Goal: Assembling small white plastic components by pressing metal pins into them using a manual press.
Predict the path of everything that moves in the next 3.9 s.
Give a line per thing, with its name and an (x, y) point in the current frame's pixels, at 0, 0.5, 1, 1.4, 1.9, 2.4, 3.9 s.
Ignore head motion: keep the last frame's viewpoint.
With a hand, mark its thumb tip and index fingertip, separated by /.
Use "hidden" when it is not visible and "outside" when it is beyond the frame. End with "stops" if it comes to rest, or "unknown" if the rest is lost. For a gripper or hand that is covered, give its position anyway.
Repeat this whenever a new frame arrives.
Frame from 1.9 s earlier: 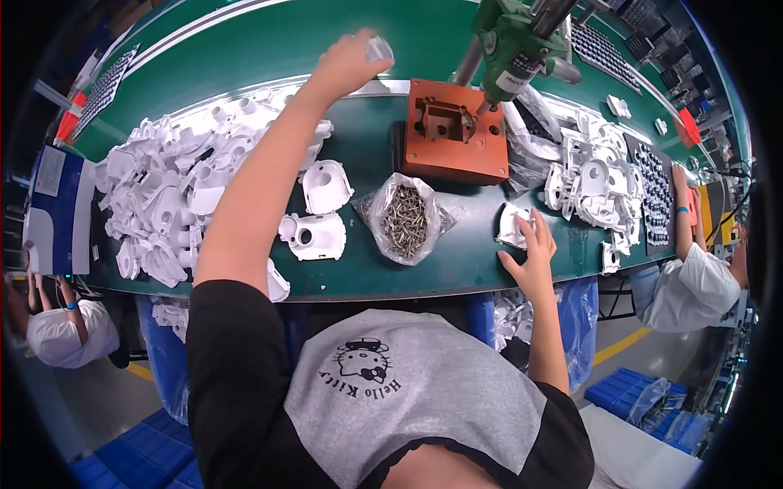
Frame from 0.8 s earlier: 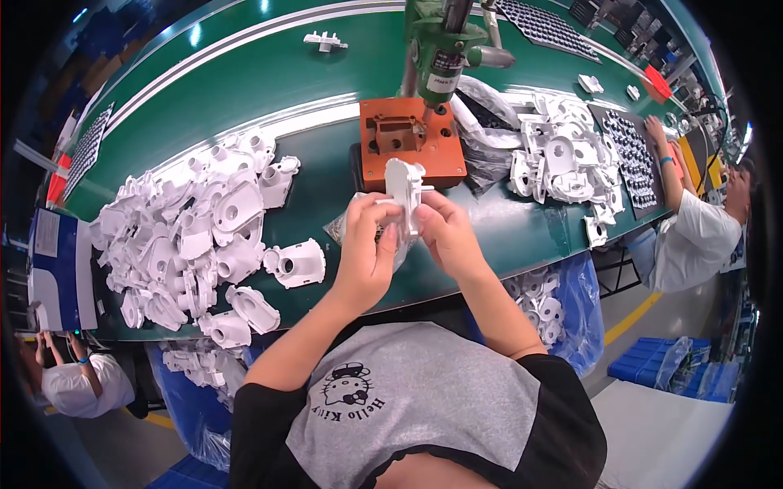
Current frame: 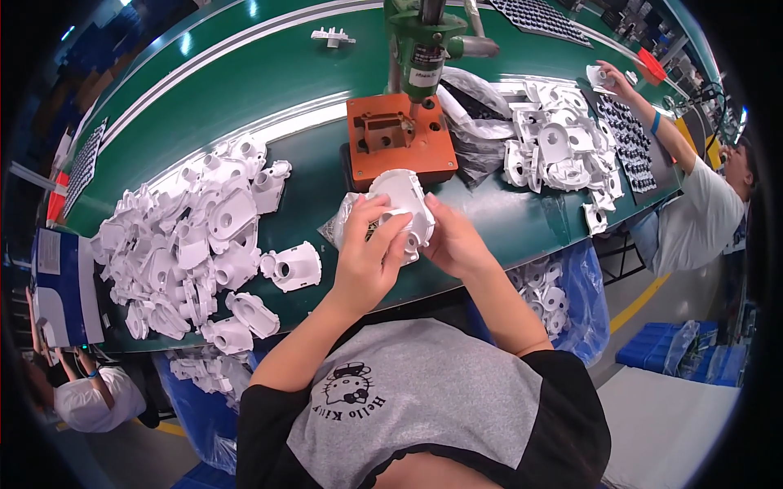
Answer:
white plastic housing with tube: (396, 205) (422, 226) (401, 122) (402, 128) stops
white plastic cover plate: (418, 210) (434, 244) (413, 131) (413, 139) (412, 141) hidden (416, 141)
left hand: (402, 236)/(406, 217) (404, 250)/(412, 221) (388, 140)/(390, 128) (396, 143)/(391, 134) (398, 150)/(396, 133) (399, 149)/(396, 132) (389, 148)/(392, 136)
right hand: (433, 189)/(400, 192) (435, 187)/(400, 200) (467, 100)/(469, 101) (474, 93)/(476, 94) (422, 120)/(423, 119) (421, 126)/(432, 117) (426, 115)/(431, 116)

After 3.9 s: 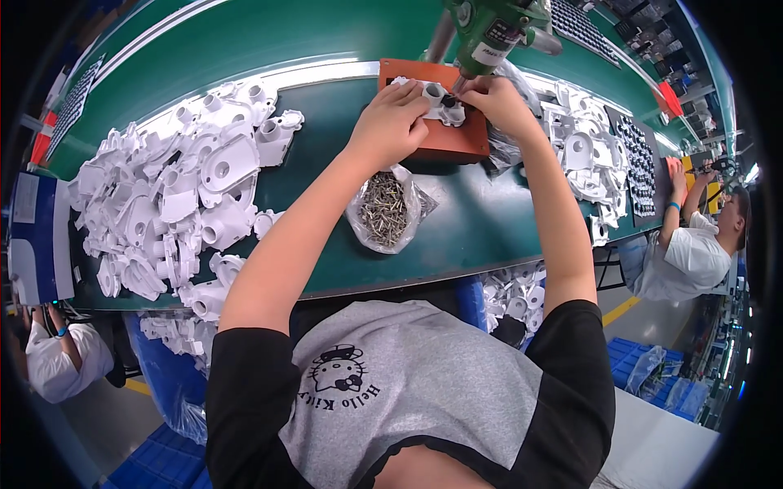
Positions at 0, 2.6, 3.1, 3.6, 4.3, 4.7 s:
white plastic housing with tube: (431, 99) (433, 102) (429, 99) (413, 109) (341, 102) (404, 160)
white plastic cover plate: (448, 116) (447, 118) (442, 116) (411, 129) (331, 116) (413, 168)
metal press lever: hidden (606, 93) (551, 15) (560, 10) stops
left hand: (418, 118)/(422, 106) (415, 121)/(416, 93) (419, 119)/(416, 81) (420, 123)/(409, 73) (327, 81)/(398, 76) (415, 139)/(418, 121)
right hand: (461, 92)/(464, 94) (653, 184)/(650, 191) (571, 30)/(556, 18) (535, 199)/(543, 181) unknown

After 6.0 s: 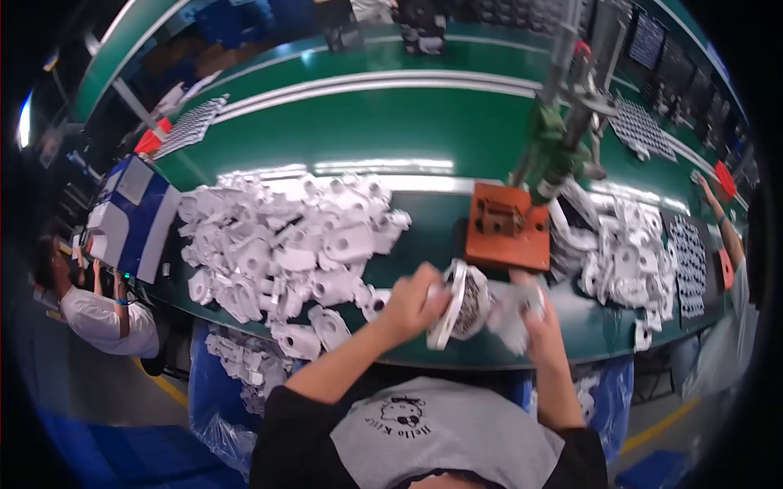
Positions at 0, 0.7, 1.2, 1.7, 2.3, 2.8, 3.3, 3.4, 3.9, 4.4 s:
white plastic housing with tube: (448, 303) (470, 281) (471, 279) (472, 280) (482, 270) (498, 222) (501, 217) stops
white plastic cover plate: (519, 311) (485, 283) (485, 283) (482, 286) (488, 281) (497, 235) (502, 231) (503, 231) (515, 233) (517, 234)
small black plastic cap: (490, 288) (476, 267) hidden hidden (501, 255) (519, 220) stops
left hand: (441, 293)/(436, 281) (478, 292)/(464, 266) (460, 274)/(465, 263) (460, 274)/(460, 263) (463, 257)/(469, 248) (485, 203)/(488, 201) (489, 203)/(490, 195) (490, 205)/(492, 194) (505, 250)/(507, 221) (509, 250)/(513, 221)
right hand: (524, 317)/(510, 278) (468, 309)/(476, 245) (457, 306)/(492, 245) (465, 304)/(475, 253) (508, 270)/(508, 247) (520, 228)/(522, 219) (518, 220)/(523, 214) (517, 221)/(522, 216) (525, 214)/(525, 208) (523, 215)/(525, 209)

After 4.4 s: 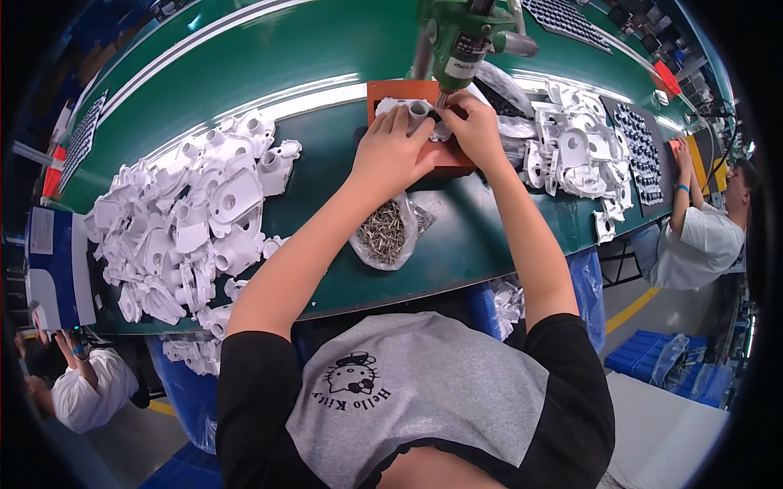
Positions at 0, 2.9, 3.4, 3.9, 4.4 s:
white plastic housing with tube: (416, 117) (427, 112) (343, 94) (355, 103) (397, 18)
white plastic cover plate: (437, 132) (442, 128) (355, 98) (368, 107) (398, 25)
metal press lever: (517, 16) outside (518, 10) stops
left hand: (431, 153)/(428, 119) (416, 132)/(403, 89) (334, 92)/(361, 91) (326, 95)/(351, 100) (296, 60)/(286, 63)

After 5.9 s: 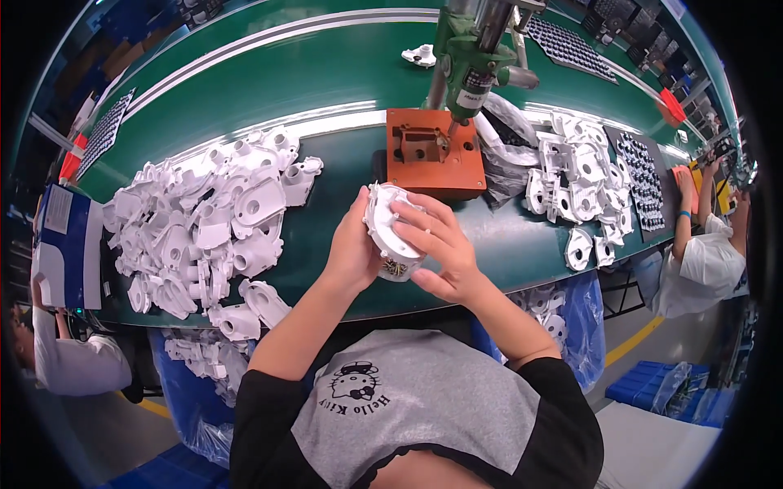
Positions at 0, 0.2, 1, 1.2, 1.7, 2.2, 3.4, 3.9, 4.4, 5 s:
white plastic housing with tube: (379, 220) (383, 225) (449, 175) (457, 155) (442, 135) (432, 141) stops
white plastic cover plate: (396, 221) (401, 223) (445, 193) (454, 169) (453, 147) (449, 156) hidden hidden (448, 157) (447, 157)
left hand: (361, 188)/(396, 185) (360, 192)/(394, 190) (421, 213)/(423, 178) (421, 175)/(428, 161) (433, 158)/(435, 145) (429, 165)/(434, 151) (449, 193)/(435, 151) (436, 189)/(432, 148) (434, 182)/(430, 147) (433, 184)/(429, 146)
right hand: (409, 262)/(397, 225) (416, 259)/(408, 226) (464, 179)/(434, 177) (493, 155)/(483, 164) (495, 126)/(495, 123) (496, 126)/(500, 122) (452, 152)/(455, 145) (449, 171)/(446, 153) (411, 238)/(409, 229) (424, 211)/(423, 206)

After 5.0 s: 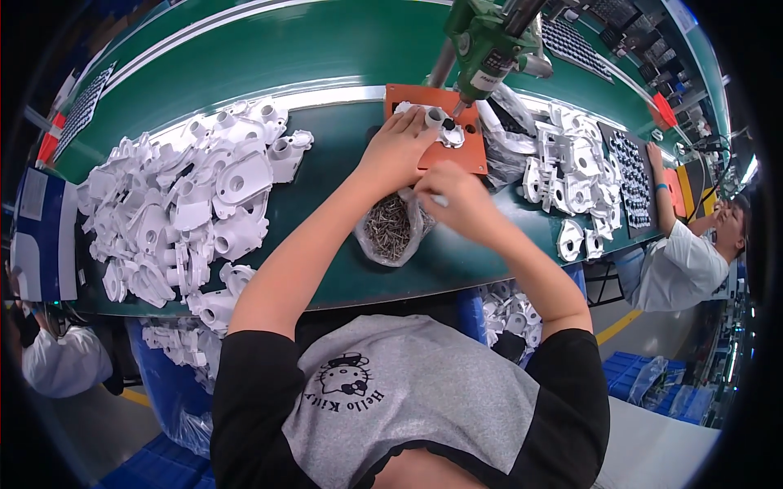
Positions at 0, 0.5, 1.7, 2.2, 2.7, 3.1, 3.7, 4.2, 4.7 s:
white plastic housing with tube: (436, 122) (438, 121) (435, 115) (443, 116) (454, 121) (460, 123) (308, 83) (289, 38) (289, 38)
white plastic cover plate: (450, 138) (453, 136) (449, 132) (458, 131) (466, 135) (465, 136) (310, 89) (292, 42) (292, 42)
metal press lever: hidden hidden (562, 34) (560, 142) (555, 41) (537, 33) stops
white plastic cover plate: (570, 240) (570, 240) (570, 240) (570, 240) (570, 240) (570, 240) (567, 232) (561, 234) (549, 229)
white plastic housing with tube: (289, 155) (289, 155) (289, 155) (289, 155) (289, 155) (289, 155) (289, 155) (289, 155) (314, 137)
left hand: (431, 165)/(431, 125) (436, 173)/(435, 128) (439, 177)/(437, 138) (433, 175)/(430, 134) (442, 160)/(422, 106) (426, 130)/(420, 101) (362, 113)/(350, 85) (301, 99)/(289, 85) (311, 136)/(303, 122)
right hand: (424, 193)/(424, 187) (461, 117)/(463, 118) outside (603, 246)/(594, 259) outside (582, 217)/(586, 207) (551, 239)/(569, 234) (551, 237)/(567, 233) (553, 241)/(553, 244)

